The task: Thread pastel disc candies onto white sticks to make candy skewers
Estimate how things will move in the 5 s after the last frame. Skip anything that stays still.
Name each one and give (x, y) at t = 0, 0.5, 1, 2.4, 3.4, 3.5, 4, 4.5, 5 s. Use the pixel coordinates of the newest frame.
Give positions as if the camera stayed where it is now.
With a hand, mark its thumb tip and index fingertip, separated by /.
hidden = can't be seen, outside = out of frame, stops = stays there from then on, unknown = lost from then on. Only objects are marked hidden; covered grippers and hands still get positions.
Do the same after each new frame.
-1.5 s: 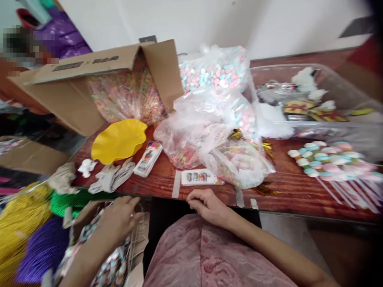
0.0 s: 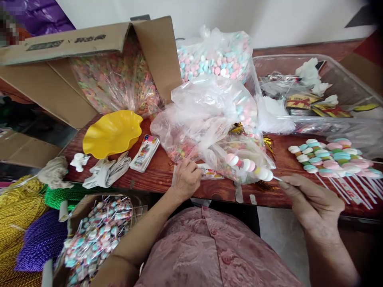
pink and white candy skewer: (250, 166) (234, 175) (240, 170) (226, 180) (219, 182) (218, 182) (216, 181) (214, 184) (215, 186)
printed clear candy wrapper: (205, 171) (203, 172) (203, 173) (200, 174) (202, 174) (202, 174) (201, 173) (202, 179) (203, 189)
left hand: (201, 173)/(200, 176) (198, 173)/(197, 177) (199, 176)/(195, 179) (196, 172)/(198, 176) (199, 176)/(202, 177) (199, 176)/(203, 177) (200, 181)/(201, 176) (213, 192)/(205, 183) (208, 207)/(214, 196)
right hand: (279, 186)/(277, 182) (264, 190)/(260, 188) (268, 186)/(267, 184) (254, 197)/(250, 195) (246, 200)/(240, 196) (246, 201)/(238, 197) (246, 198)/(238, 194) (245, 197)/(236, 195) (249, 186)/(238, 184)

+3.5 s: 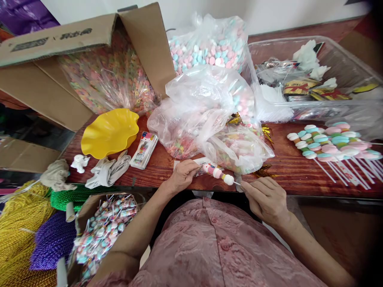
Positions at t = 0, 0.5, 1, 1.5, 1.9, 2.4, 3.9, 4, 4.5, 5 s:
pink and white candy skewer: (218, 173) (217, 173) (214, 176) (215, 177) (211, 175) (211, 176) (206, 176) (205, 176) (208, 180) (212, 170)
printed clear candy wrapper: (202, 167) (201, 166) (202, 172) (204, 182) (202, 172) (203, 174) (202, 176) (202, 176) (207, 180) (211, 171)
left hand: (199, 169)/(203, 169) (200, 173)/(201, 169) (213, 183)/(206, 175) (210, 198)/(215, 187) (210, 180)/(208, 174) (211, 181)/(206, 180) (211, 185)/(205, 181) (210, 181)/(204, 180) (224, 192)/(220, 182) (223, 166)/(221, 169)
right hand: (246, 189)/(239, 186) (246, 187)/(238, 183) (245, 186)/(236, 184) (248, 174)/(237, 173) (246, 180)/(239, 183) (246, 186)/(241, 191) (232, 174)/(230, 179) (234, 174)/(230, 180) (214, 178)/(220, 181) (223, 160)/(220, 167)

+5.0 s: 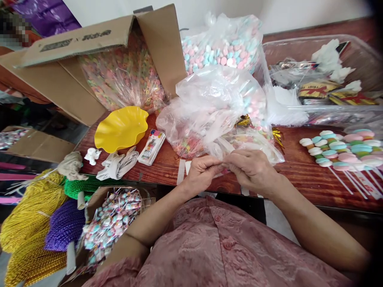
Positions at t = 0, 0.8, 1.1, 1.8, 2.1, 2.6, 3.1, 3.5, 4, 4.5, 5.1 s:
pink and white candy skewer: (218, 171) (215, 166) (216, 176) (204, 183) (205, 192) (204, 184) (208, 183) (210, 182) (211, 184) (221, 171) (208, 170)
printed clear candy wrapper: (217, 171) (215, 168) (215, 178) (202, 184) (204, 192) (204, 184) (208, 183) (210, 183) (211, 184) (221, 171) (208, 170)
gold twist tie: hidden hidden hidden hidden hidden hidden hidden (281, 144) (291, 147) (228, 167) (212, 165)
left hand: (229, 167)/(227, 170) (215, 160)/(221, 157) (217, 164)/(220, 163) (217, 167)/(215, 172) (224, 181)/(222, 186) (219, 178)/(213, 185) (224, 189)/(223, 195) (220, 169)/(217, 174) (221, 174)/(218, 179) (222, 166)/(226, 171) (211, 172)/(213, 179)
right hand: (230, 161)/(226, 168) (220, 161)/(217, 160) (221, 163)/(218, 162) (223, 161)/(222, 161) (232, 178)/(220, 177) (228, 171)/(219, 168) (230, 188)/(231, 193) (289, 148)/(286, 151) (299, 150)/(292, 148) (236, 173)/(231, 175) (213, 171)/(217, 172)

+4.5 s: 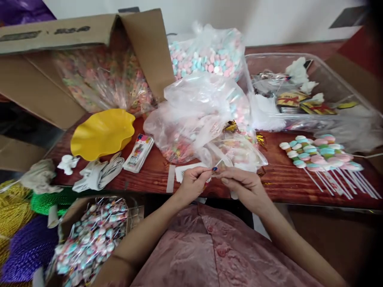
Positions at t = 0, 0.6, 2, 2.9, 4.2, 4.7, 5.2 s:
pink and white candy skewer: (209, 176) (197, 176) (183, 211) (195, 163) hidden hidden hidden
printed clear candy wrapper: (209, 176) (197, 176) (183, 211) (195, 163) hidden hidden hidden
printed clear candy wrapper: (187, 171) (187, 171) (187, 171) (187, 171) (187, 171) (192, 168) (200, 169)
gold twist tie: (217, 173) (201, 171) (199, 205) hidden hidden hidden hidden
left hand: (210, 171)/(214, 176) (200, 178)/(202, 185) (200, 221)/(200, 216) (212, 178)/(208, 175) (138, 196)/(137, 191) (195, 176)/(197, 178) (193, 173)/(196, 174)
right hand: (224, 179)/(219, 181) (202, 177)/(206, 178) (210, 216)/(198, 216) (205, 155)/(205, 162) (204, 195)/(204, 202) (334, 170)/(332, 170) unknown

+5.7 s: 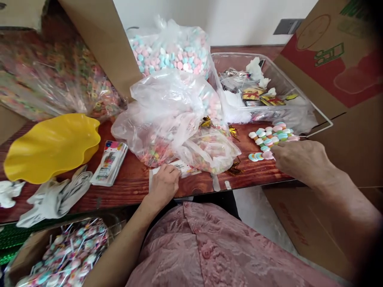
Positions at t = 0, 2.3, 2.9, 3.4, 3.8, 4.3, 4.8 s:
blue, white and pink candy skewer: hidden (224, 167) (210, 169) (204, 174) (200, 176) (193, 177) (189, 179)
printed clear candy wrapper: (183, 169) (182, 169) (181, 168) (180, 169) (180, 169) (182, 173) (181, 178)
left hand: (178, 174)/(179, 176) (175, 172)/(177, 173) (176, 172)/(177, 172) (177, 174)/(178, 176) (177, 175)/(178, 177) (178, 178)/(179, 176) (183, 182)/(182, 180)

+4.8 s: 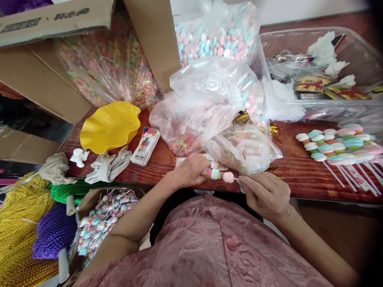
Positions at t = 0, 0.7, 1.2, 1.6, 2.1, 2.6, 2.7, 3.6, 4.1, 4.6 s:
blue, white and pink candy skewer: (216, 174) (214, 177) (212, 179) (212, 178) (214, 177) (214, 185) (213, 186) (210, 199) (213, 181) (212, 176)
printed clear candy wrapper: (207, 171) (209, 176) (207, 178) (208, 178) (211, 179) (211, 186) (211, 188) (208, 201) (208, 182) (205, 177)
left hand: (208, 175)/(208, 173) (207, 177)/(207, 176) (209, 177)/(207, 177) (216, 186)/(215, 178) (214, 184)/(219, 160) unknown
right hand: (243, 182)/(238, 182) (240, 182)/(238, 188) (238, 185)/(235, 189) (237, 178)/(235, 183) (232, 172)/(231, 178) (234, 175)/(231, 180) (233, 176)/(231, 181) (227, 190)/(227, 194) (242, 178)/(237, 183) (240, 175)/(236, 179)

